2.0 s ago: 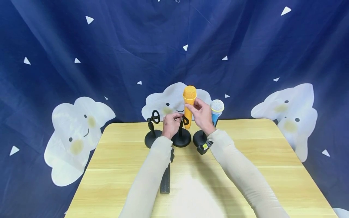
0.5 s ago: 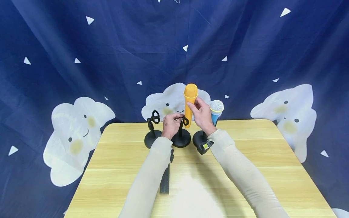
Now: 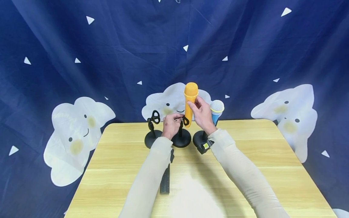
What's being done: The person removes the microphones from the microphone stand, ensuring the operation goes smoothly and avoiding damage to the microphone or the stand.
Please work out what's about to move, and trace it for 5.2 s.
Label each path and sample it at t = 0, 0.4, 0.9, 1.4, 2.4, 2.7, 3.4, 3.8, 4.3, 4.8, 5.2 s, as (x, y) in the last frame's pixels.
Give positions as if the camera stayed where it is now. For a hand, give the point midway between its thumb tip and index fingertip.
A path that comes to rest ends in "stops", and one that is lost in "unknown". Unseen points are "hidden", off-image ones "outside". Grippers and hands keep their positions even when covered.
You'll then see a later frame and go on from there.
orange toy microphone: (190, 104) (190, 102) (190, 101) (190, 100) (191, 98) (191, 96) (194, 96) (196, 96) (197, 99) (194, 108) (192, 114)
right hand: (187, 99) (188, 98) (187, 97) (188, 96) (188, 94) (189, 92) (192, 92) (195, 92) (194, 96) (192, 105) (190, 111)

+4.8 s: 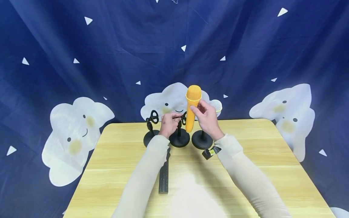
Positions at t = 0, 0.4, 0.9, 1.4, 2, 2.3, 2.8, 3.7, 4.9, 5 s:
orange toy microphone: (192, 108) (190, 113) (188, 121) (186, 126) (186, 130) (186, 133) (184, 137) (183, 147) (181, 154) (182, 156)
left hand: (181, 116) (181, 116) (181, 116) (181, 116) (180, 114) (179, 112) (180, 114) (175, 121) (170, 132) (170, 132)
right hand: (190, 105) (188, 110) (186, 118) (184, 122) (183, 127) (183, 129) (182, 132) (181, 136) (180, 143) (181, 143)

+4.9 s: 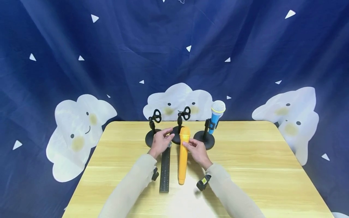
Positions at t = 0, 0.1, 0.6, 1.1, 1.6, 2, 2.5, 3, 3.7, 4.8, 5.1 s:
orange toy microphone: (183, 154) (184, 156) (183, 160) (182, 165) (181, 168) stops
left hand: (173, 132) (172, 132) (171, 133) (171, 133) (174, 132) (177, 132) (178, 132) (182, 132) (186, 129) (195, 126) (198, 124)
right hand: (183, 143) (183, 143) (181, 146) (180, 154) (179, 157) (179, 157) (182, 155) (190, 149) (200, 141) (219, 125) (219, 123)

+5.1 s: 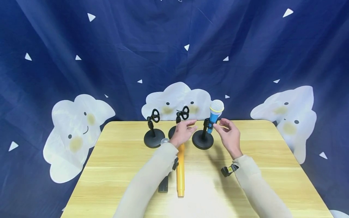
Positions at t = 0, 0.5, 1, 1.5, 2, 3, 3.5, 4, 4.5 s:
left hand: (197, 124) (201, 122) (204, 121) (206, 121) (205, 121) (203, 121) (202, 120) stops
right hand: (217, 122) (216, 120) (214, 119) (213, 119) (212, 118) (211, 116) (211, 115) (211, 115) (208, 114)

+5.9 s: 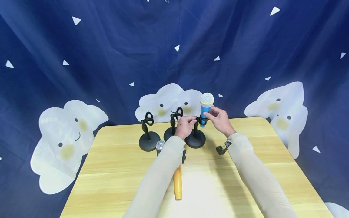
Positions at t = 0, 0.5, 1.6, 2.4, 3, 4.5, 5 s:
blue toy microphone with white head: (205, 109) (205, 108) (206, 106) (206, 105) (206, 103) (208, 100) (208, 99)
right hand: (204, 114) (204, 113) (205, 111) (205, 110) (206, 109) (207, 106) (208, 104)

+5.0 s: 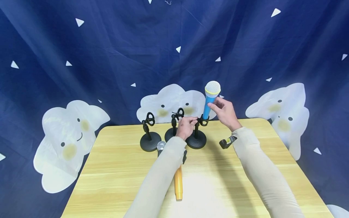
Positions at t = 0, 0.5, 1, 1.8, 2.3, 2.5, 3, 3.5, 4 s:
blue toy microphone with white head: (209, 99) (211, 99) (210, 102) (208, 111) (207, 116) (207, 117) (207, 123) (206, 127) (205, 130)
right hand: (209, 105) (209, 104) (210, 107) (208, 117) (207, 120) (207, 121) (206, 126) (205, 129) (204, 132)

